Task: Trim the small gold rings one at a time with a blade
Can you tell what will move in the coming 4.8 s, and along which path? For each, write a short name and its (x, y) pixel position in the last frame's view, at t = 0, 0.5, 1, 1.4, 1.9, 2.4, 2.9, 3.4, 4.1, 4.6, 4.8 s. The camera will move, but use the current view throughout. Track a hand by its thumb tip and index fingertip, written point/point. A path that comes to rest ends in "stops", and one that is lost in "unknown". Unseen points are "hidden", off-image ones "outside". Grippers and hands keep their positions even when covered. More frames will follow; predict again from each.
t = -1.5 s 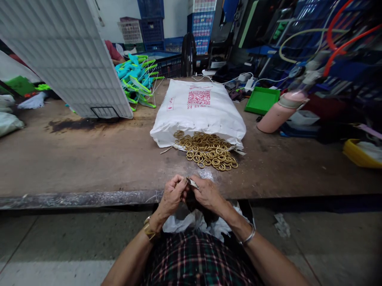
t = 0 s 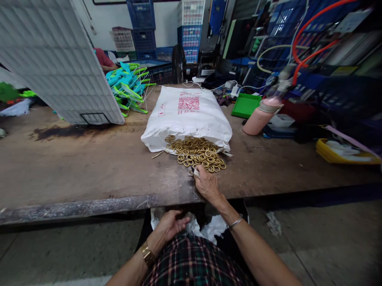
small blade with white-wrapped handle: (196, 172) (197, 172) (212, 177) (201, 192) (194, 188) (192, 189) (187, 194) (190, 181) (187, 162) (192, 175) (188, 178)
small gold ring: (192, 172) (193, 175) (200, 177) (189, 195) (186, 195) (184, 194) (182, 194) (185, 197) (171, 200) hidden hidden
left hand: (183, 210)/(182, 208) (185, 232)/(188, 236) unknown
right hand: (197, 174)/(195, 171) (195, 174)/(194, 168) (203, 176)/(200, 175) (193, 194)/(191, 193) (187, 190)/(190, 201) (185, 188)/(188, 195) (190, 198)/(185, 198) (194, 184)/(190, 181) (189, 165)/(189, 163) (184, 181)/(186, 184) (180, 187)/(182, 188)

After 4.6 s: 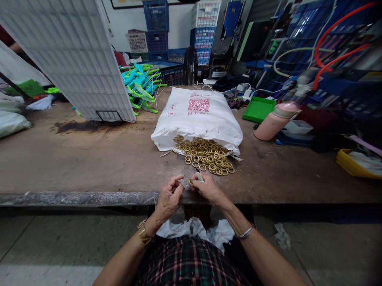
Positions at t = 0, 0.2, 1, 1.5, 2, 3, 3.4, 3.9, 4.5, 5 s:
small blade with white-wrapped handle: (199, 176) (196, 179) (195, 182) (188, 189) (187, 188) (186, 161) (186, 165) (191, 171) (197, 184) (197, 181)
small gold ring: (191, 182) (188, 187) (185, 188) (183, 187) (183, 187) (173, 193) (170, 199) (173, 201) hidden hidden
left hand: (184, 185)/(185, 178) (185, 188)/(189, 184) (185, 188)/(185, 193) (183, 185)/(183, 190) (183, 186)/(182, 192) (175, 182)/(176, 187) (174, 182)/(174, 188) (178, 187)/(176, 191) (189, 183)/(190, 182) (188, 182)/(187, 185)
right hand: (191, 181)/(193, 184) (187, 187)/(189, 188) (187, 183)/(189, 188) (190, 192)/(186, 193) (193, 193)/(187, 189) (190, 163)/(188, 159) (189, 168)/(188, 163) (191, 175)/(191, 173) (190, 184)/(193, 189) (190, 180)/(192, 186)

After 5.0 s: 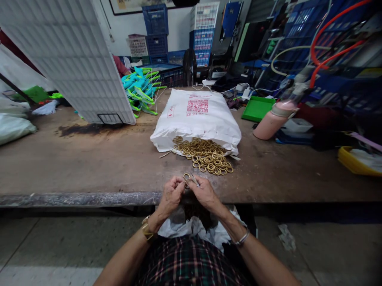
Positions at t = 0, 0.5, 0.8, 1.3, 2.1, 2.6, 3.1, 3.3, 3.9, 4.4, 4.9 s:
small blade with white-wrapped handle: (195, 181) (197, 178) (196, 181) (196, 181) (195, 180) (192, 190) (190, 188) (193, 178) (187, 175) (190, 181) (191, 180)
small gold ring: (186, 184) (187, 185) (187, 186) (185, 190) (185, 187) (186, 187) (184, 190) (186, 191) (172, 195) hidden hidden
small gold ring: (186, 176) (186, 176) (186, 176) (186, 176) (186, 176) (186, 176) (186, 176) (186, 176) (184, 180) (182, 184) (182, 185)
left hand: (186, 182)/(185, 185) (186, 183)/(185, 185) (187, 186)/(187, 189) (186, 188)/(184, 192) (185, 187)/(185, 191) (183, 185)/(183, 191) (185, 190)/(183, 196) (184, 191)/(186, 199) (175, 183)/(175, 186) (181, 183)/(181, 186) (182, 185)/(182, 189)
right hand: (188, 180)/(190, 186) (189, 180)/(190, 184) (188, 183)/(188, 185) (187, 182)/(190, 190) (187, 183)/(189, 188) (191, 191)/(188, 194) (195, 193)/(188, 189) (196, 182)/(193, 180) (189, 178)/(188, 175) (183, 181)/(184, 183) (184, 180)/(185, 186)

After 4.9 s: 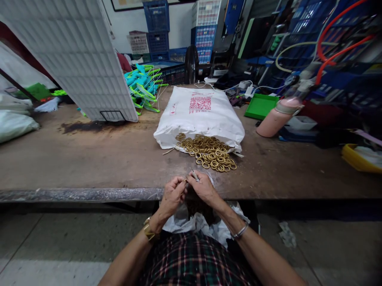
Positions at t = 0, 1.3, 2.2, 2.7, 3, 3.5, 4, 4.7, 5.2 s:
small blade with white-wrapped handle: (195, 176) (189, 185) (198, 160) (199, 160) (198, 166) (195, 173) (193, 172) (191, 182) (189, 174)
small gold ring: (186, 180) (185, 184) (181, 192) (179, 193) hidden hidden hidden hidden hidden
small gold ring: hidden hidden hidden hidden (193, 168) (186, 177) (186, 179) (185, 181) (186, 185)
left hand: (187, 180)/(186, 185) (185, 184)/(184, 190) (182, 182)/(182, 186) (182, 180)/(180, 187) (184, 175)/(184, 176) (186, 176)/(186, 181) (186, 178)/(186, 185) (185, 178)/(185, 186) (186, 185)/(186, 193)
right hand: (188, 176)/(189, 181) (194, 188)/(189, 185) (200, 162)/(201, 159) (199, 162)/(201, 159) (197, 167)/(196, 165) (188, 174)/(190, 177) (188, 173)/(189, 178) (194, 186)/(189, 184) (194, 179)/(191, 176)

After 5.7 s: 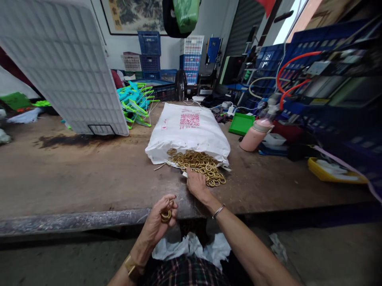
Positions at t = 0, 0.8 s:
small blade with white-wrapped handle: (185, 174) (185, 182)
left hand: (169, 199)/(173, 197) (163, 196)/(163, 202)
right hand: (191, 176)/(188, 171) (182, 185)/(183, 183)

